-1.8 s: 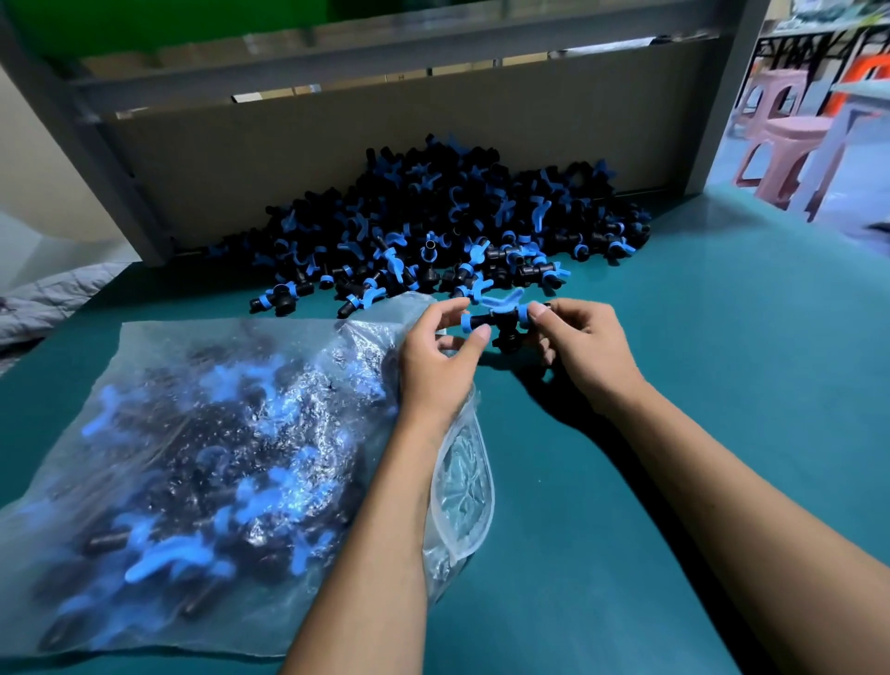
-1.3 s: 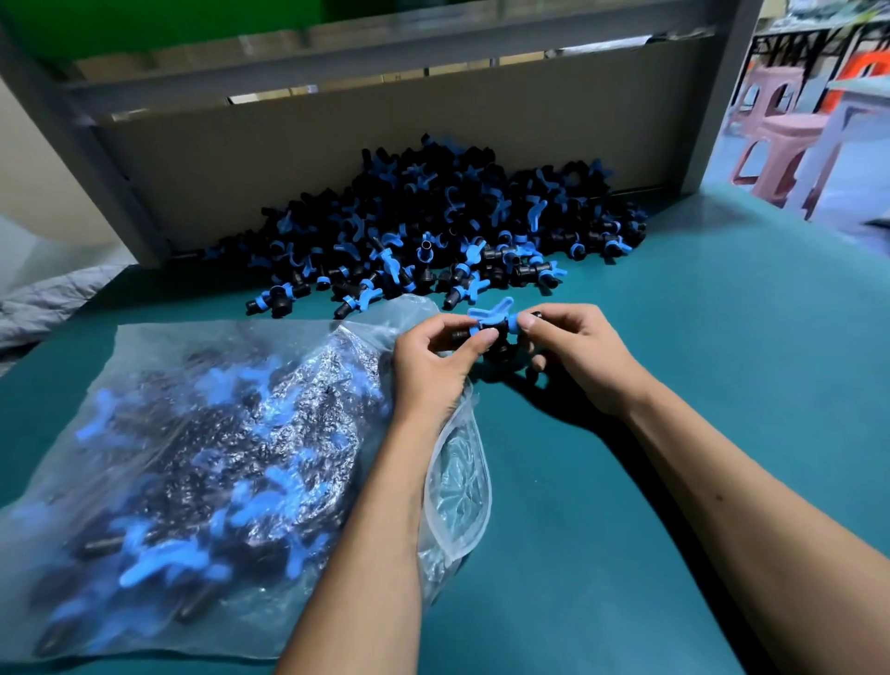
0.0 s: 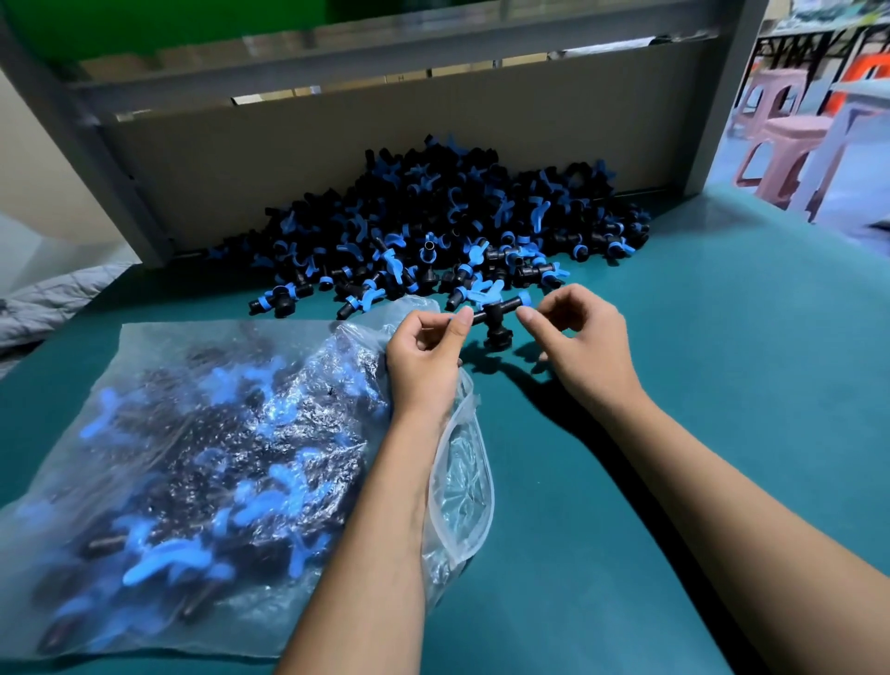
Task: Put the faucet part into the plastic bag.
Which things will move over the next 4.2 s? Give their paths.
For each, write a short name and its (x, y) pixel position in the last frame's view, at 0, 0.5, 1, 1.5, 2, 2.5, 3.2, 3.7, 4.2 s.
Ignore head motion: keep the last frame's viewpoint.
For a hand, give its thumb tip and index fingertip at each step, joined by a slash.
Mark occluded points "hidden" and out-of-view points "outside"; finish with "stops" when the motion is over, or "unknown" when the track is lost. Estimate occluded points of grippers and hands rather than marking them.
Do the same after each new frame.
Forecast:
black and blue faucet valve: (492, 312) (509, 294) (519, 291) hidden hidden hidden hidden hidden hidden
black and blue faucet valve: (549, 276) (549, 276) (549, 276) (549, 276) (549, 276) (548, 279) (538, 311) (518, 334) (515, 338)
left hand: (465, 312)/(456, 326) (503, 327)/(465, 335) (426, 343)/(443, 333) (439, 262)/(447, 247) (497, 270)/(476, 311) (488, 326)/(477, 358) (486, 327)/(479, 355) (493, 341)/(486, 334) (495, 339)/(492, 322)
right hand: (522, 310)/(540, 319) (530, 308)/(526, 312) (549, 286)/(539, 305) (397, 398)/(389, 393) (487, 331)/(490, 341) (534, 316)/(546, 314) (560, 325)/(551, 319) (531, 340)/(540, 323) (524, 339)/(532, 331)

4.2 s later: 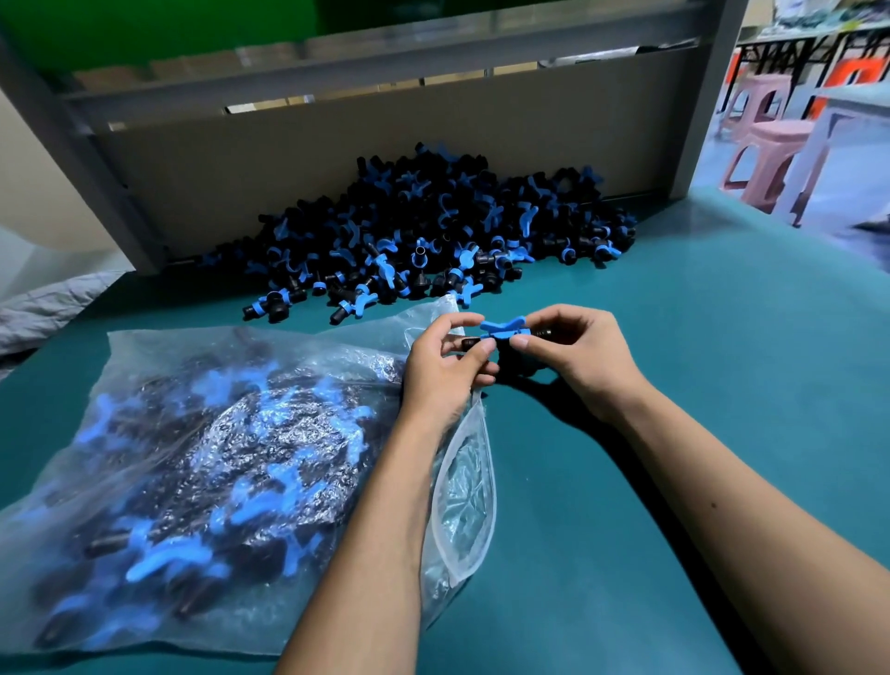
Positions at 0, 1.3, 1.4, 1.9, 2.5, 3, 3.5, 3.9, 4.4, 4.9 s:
black and blue faucet valve: (503, 340) (499, 319) (500, 323) (539, 297) (512, 310) hidden hidden hidden hidden hidden
black and blue faucet valve: hidden hidden hidden hidden hidden hidden hidden (465, 289) (488, 327) (506, 337)
left hand: (484, 341)/(481, 324) (470, 329)/(472, 336) (471, 328)/(472, 337) (504, 363)/(488, 351) (434, 375)/(440, 369) (451, 268)/(457, 269) (458, 265)/(450, 291) (444, 341)/(441, 340) (449, 332)/(445, 329) (481, 324)/(481, 332)
right hand: (513, 341)/(520, 333) (498, 346)/(527, 330) (498, 356)/(524, 333) (567, 296)/(550, 318) (539, 312)/(541, 310) (415, 436)/(399, 408) (423, 389)/(429, 390) (456, 333)/(440, 293) (506, 339)/(517, 326) (527, 340)/(528, 314)

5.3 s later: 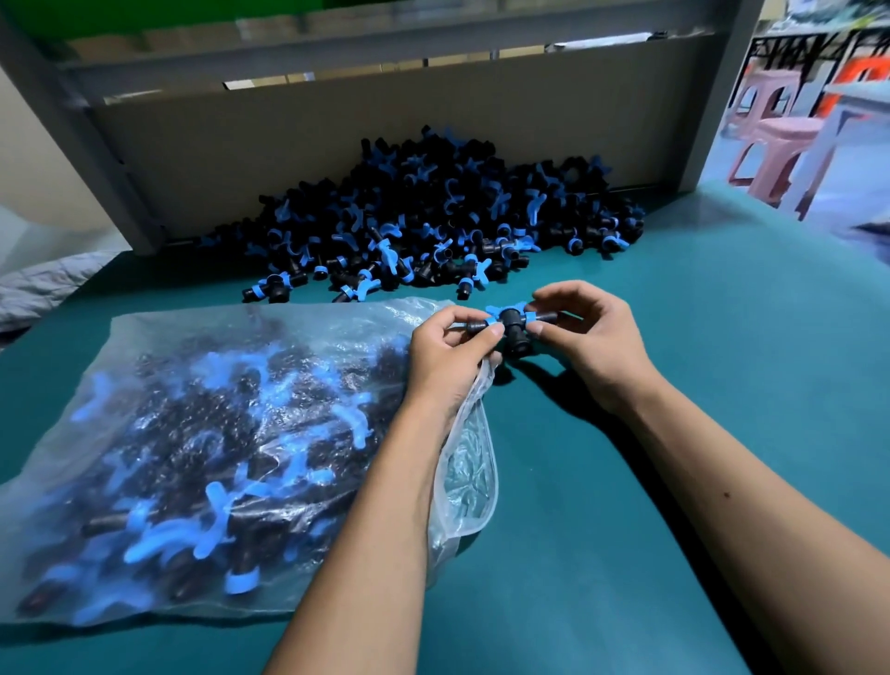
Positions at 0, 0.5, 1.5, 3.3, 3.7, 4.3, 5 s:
black and blue faucet valve: (513, 328) (511, 328) (504, 300) hidden hidden hidden hidden
black and blue faucet valve: (474, 276) (474, 276) (474, 276) hidden hidden (485, 300) (508, 332)
left hand: (496, 330)/(488, 326) (500, 340)/(493, 334) (503, 331)/(480, 325) (456, 259)/(471, 250) (454, 347)/(468, 341) (465, 329)/(463, 330) (471, 301)/(465, 315)
right hand: (529, 330)/(537, 305) (529, 327)/(534, 305) (519, 328)/(527, 314) (441, 333)/(436, 351) (454, 313)/(439, 280) (493, 323)/(499, 289) (531, 330)/(542, 315)

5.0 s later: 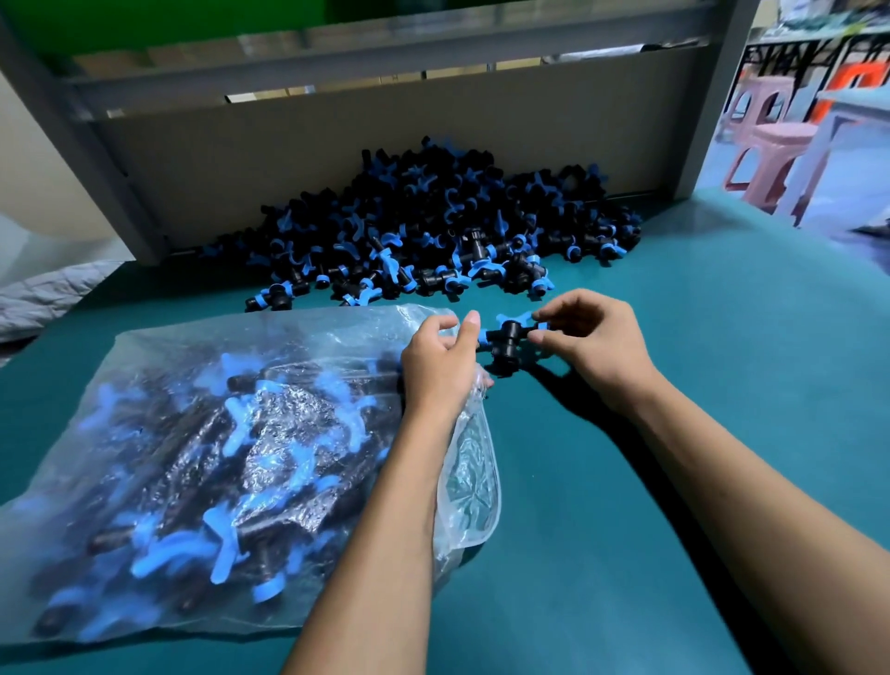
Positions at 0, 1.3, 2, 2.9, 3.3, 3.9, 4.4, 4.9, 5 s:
black and blue faucet valve: (509, 340) (515, 338) (511, 313) (536, 285) hidden hidden hidden hidden hidden
left hand: (472, 310)/(466, 323) (512, 348)/(502, 337) (493, 324)/(482, 338) (435, 283)/(430, 260) (444, 236)/(455, 221) (456, 262)/(467, 250) (466, 351)/(475, 342) (470, 358)/(480, 352) (471, 357)/(480, 351)
right hand: (531, 337)/(542, 322) (524, 336)/(535, 330) (511, 350)/(534, 333) (542, 320)/(533, 305) (423, 394)/(423, 392) (446, 324)/(441, 343) (512, 315)/(519, 299) (506, 319)/(518, 254) (502, 317)/(509, 252)

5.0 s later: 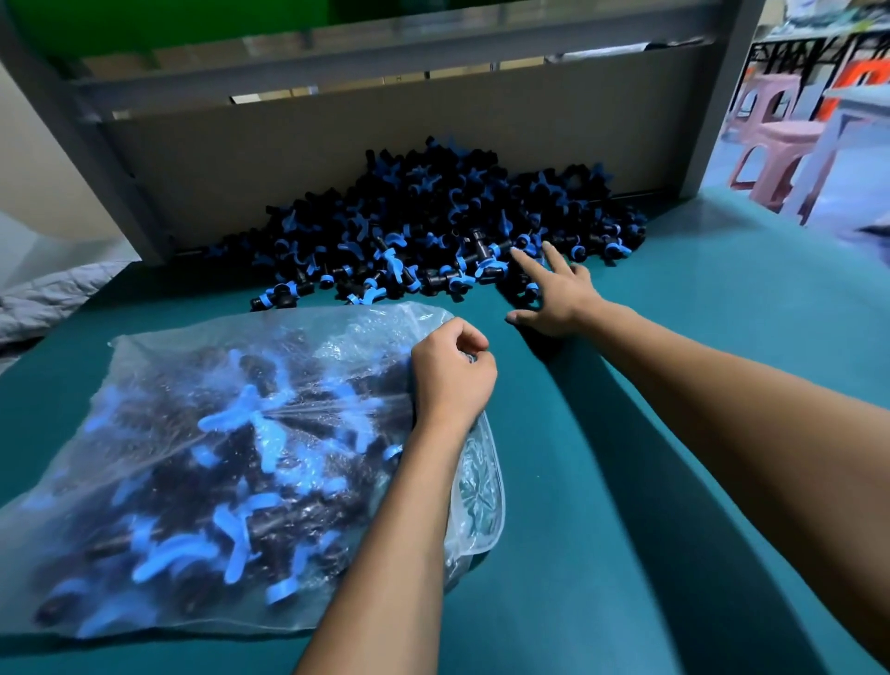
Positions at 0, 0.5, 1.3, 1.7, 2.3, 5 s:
black and blue faucet valve: (526, 288) (524, 307) (539, 311) (520, 329) (516, 331) hidden
black and blue faucet valve: hidden (505, 324) (505, 324) hidden hidden (469, 336)
left hand: (476, 357)/(484, 351) (473, 339)/(476, 339) (501, 315)/(500, 328) (509, 338)/(500, 334) (507, 340)/(501, 330) (465, 262)/(467, 236)
right hand: (506, 317)/(513, 251) (509, 333)/(521, 302) (543, 328)/(563, 294) (528, 342)/(540, 327) (525, 341)/(527, 331) (460, 336)/(458, 347)

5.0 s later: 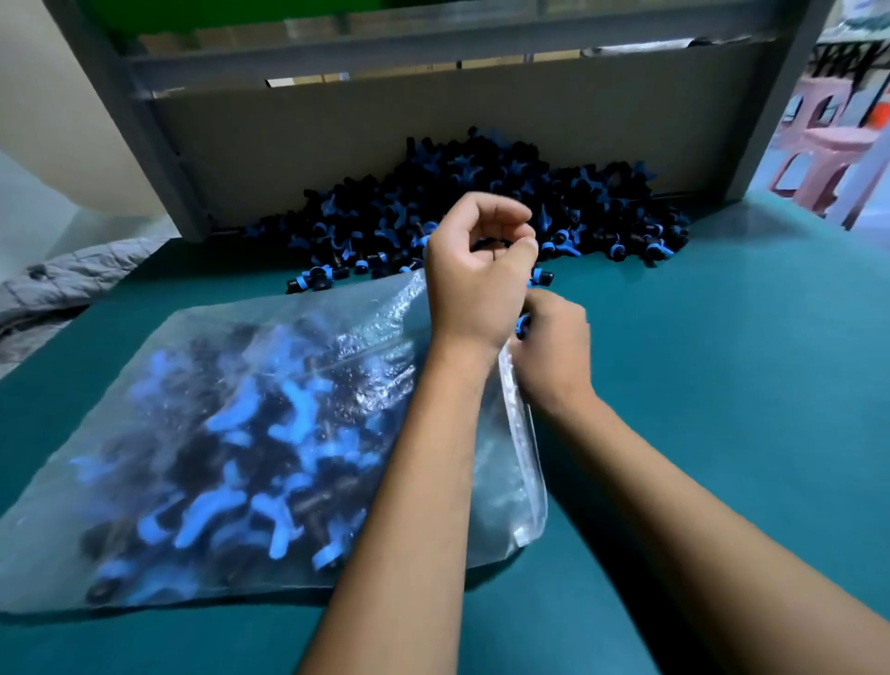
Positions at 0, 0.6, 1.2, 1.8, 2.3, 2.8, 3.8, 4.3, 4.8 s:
black and blue faucet valve: (523, 326) (590, 301) (558, 323) (555, 324) (557, 307) (559, 303) (509, 323) hidden hidden
left hand: (516, 253)/(523, 226) (552, 315)/(545, 306) (548, 331)/(537, 322) (543, 328)/(535, 321) (529, 315)/(519, 317) (546, 295)/(534, 312) (502, 220)/(500, 197) (520, 212)/(524, 187) (495, 293)/(499, 278)
right hand: (502, 327)/(500, 338) (606, 307)/(587, 316) (575, 324)/(575, 324) (569, 326)/(565, 337) (590, 306)/(596, 317) (571, 326)/(579, 330) (533, 347)/(534, 333) unknown

